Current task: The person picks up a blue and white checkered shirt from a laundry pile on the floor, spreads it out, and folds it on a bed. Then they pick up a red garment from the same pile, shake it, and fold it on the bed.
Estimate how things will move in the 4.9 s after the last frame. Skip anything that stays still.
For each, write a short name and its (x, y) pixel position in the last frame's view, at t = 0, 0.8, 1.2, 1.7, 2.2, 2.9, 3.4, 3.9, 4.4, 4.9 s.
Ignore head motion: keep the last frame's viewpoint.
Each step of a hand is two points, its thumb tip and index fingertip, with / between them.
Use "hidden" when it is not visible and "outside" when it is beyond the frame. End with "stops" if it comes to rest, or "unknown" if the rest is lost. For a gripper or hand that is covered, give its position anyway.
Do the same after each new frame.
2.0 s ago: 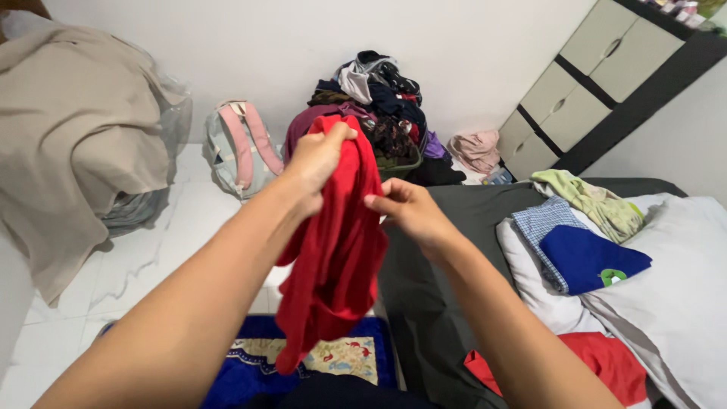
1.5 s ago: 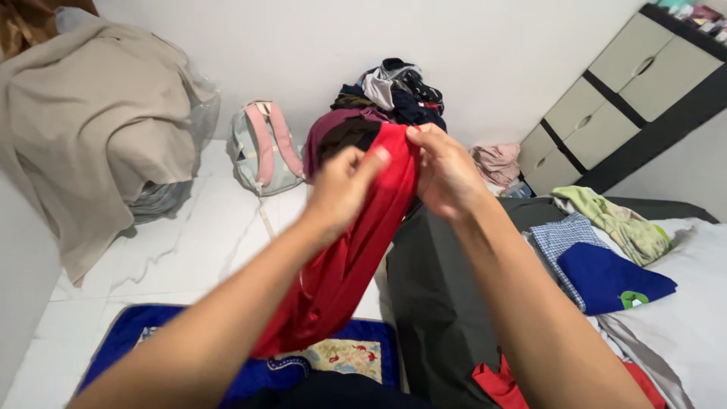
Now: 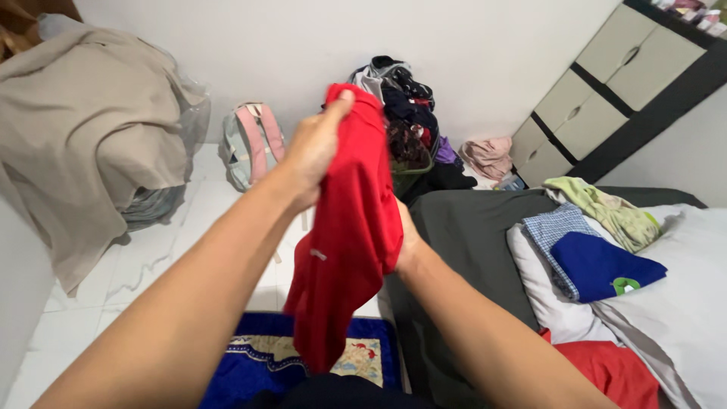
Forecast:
red T-shirt with white logo: (349, 222) (353, 201) (358, 205) (333, 218) (346, 218) (395, 207) (368, 183) (422, 219) (416, 235) (377, 213)
left hand: (351, 94)/(371, 120) (315, 100)/(339, 108) (297, 101)/(309, 107) (308, 72)/(350, 111) (338, 125)/(348, 139) (312, 162)/(302, 149) (300, 54)/(294, 57) (325, 138)/(327, 139) (405, 175)/(401, 185) (306, 160)/(305, 166)
right hand: (373, 189)/(347, 187) (448, 188)/(417, 177) (506, 154)/(458, 141) (468, 179)/(497, 156) (385, 126)/(379, 136) (491, 96)/(475, 101) (493, 92)/(478, 91) (439, 102)/(428, 115) (451, 119)/(435, 132) (481, 108)/(467, 116)

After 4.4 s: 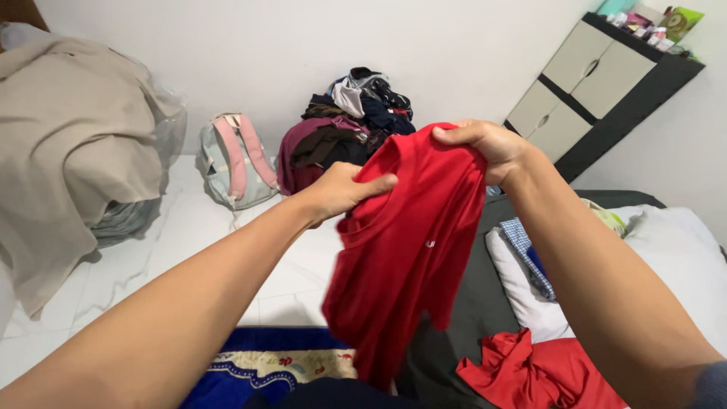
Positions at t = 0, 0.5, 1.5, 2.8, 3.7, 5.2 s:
red T-shirt with white logo: (403, 244) (365, 222) (368, 236) (391, 274) (428, 273) (648, 110)
left hand: (392, 184)/(388, 194) (293, 169)/(292, 175) (309, 165)/(309, 165) (402, 215)/(384, 215) (414, 200)/(444, 243) (528, 65)/(521, 58)
right hand: (436, 129)/(421, 142) (465, 119)/(451, 127) (474, 192)/(471, 193) (513, 245)/(504, 244) (473, 196)/(455, 190) unknown

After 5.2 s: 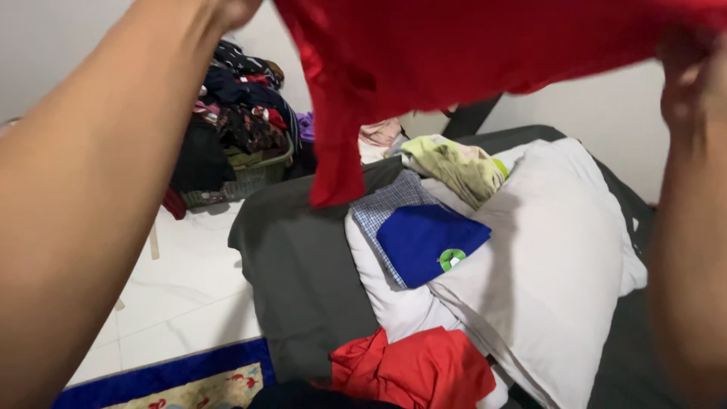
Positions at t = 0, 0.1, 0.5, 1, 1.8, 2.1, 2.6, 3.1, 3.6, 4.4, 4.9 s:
red T-shirt with white logo: (454, 51) (422, 63) (439, 220) (436, 241) (427, 235) (422, 234) (415, 236) (414, 226) (418, 243) (440, 246) (438, 246)

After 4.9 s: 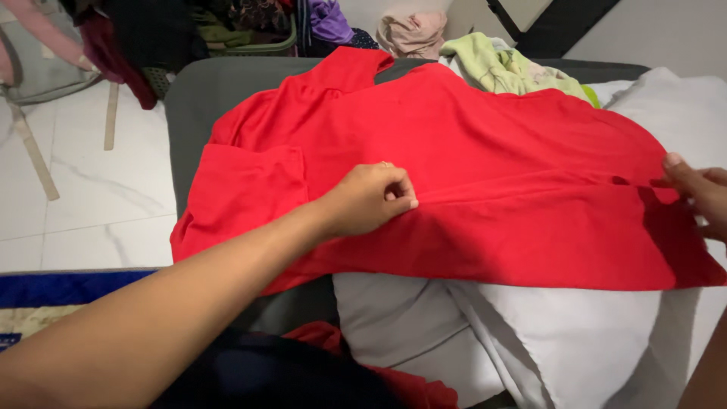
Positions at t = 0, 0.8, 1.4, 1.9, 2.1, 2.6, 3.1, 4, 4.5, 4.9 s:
red T-shirt with white logo: (443, 182) (423, 176) (410, 171) (415, 176) (411, 176) (408, 179) (407, 173) (368, 159) (372, 157) (375, 151)
left hand: (410, 203)/(404, 203) (225, 177)/(214, 157) (192, 207)/(196, 205) (215, 236)/(205, 244) (192, 222)/(204, 226) (250, 133)/(212, 105) (229, 65)/(233, 75) (218, 46)/(234, 60) (213, 31)/(217, 37) (223, 84)/(215, 93)
right hand: (661, 167)/(680, 184) (302, 165)/(315, 163) (318, 191)/(299, 191) (311, 200)/(300, 194) (312, 197)/(302, 191) (347, 133)/(339, 130) (386, 108)/(381, 103) (356, 45)/(359, 45) (365, 60)/(373, 44) (418, 39)/(425, 30)

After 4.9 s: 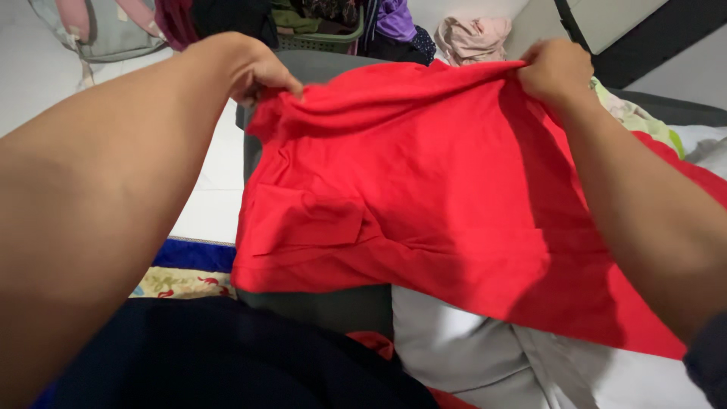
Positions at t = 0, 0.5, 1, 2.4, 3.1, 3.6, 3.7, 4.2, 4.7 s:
red T-shirt with white logo: (454, 187) (472, 207) (483, 220) (503, 234) (483, 234) stops
left hand: (306, 97)/(294, 103) (240, 112)/(237, 107) (249, 163)/(250, 155) (460, 196)/(456, 182) (299, 156)/(293, 161) (322, 161)/(299, 153) (317, 146)/(301, 146) (294, 179)/(294, 173) (323, 203)/(305, 206)
right hand: (514, 73)/(523, 64) (557, 135)/(566, 131) (565, 191)/(562, 178) outside (417, 141)/(433, 131) (424, 151)/(412, 119) (424, 147)/(412, 115) (427, 179)/(416, 175) (432, 190)/(427, 188)

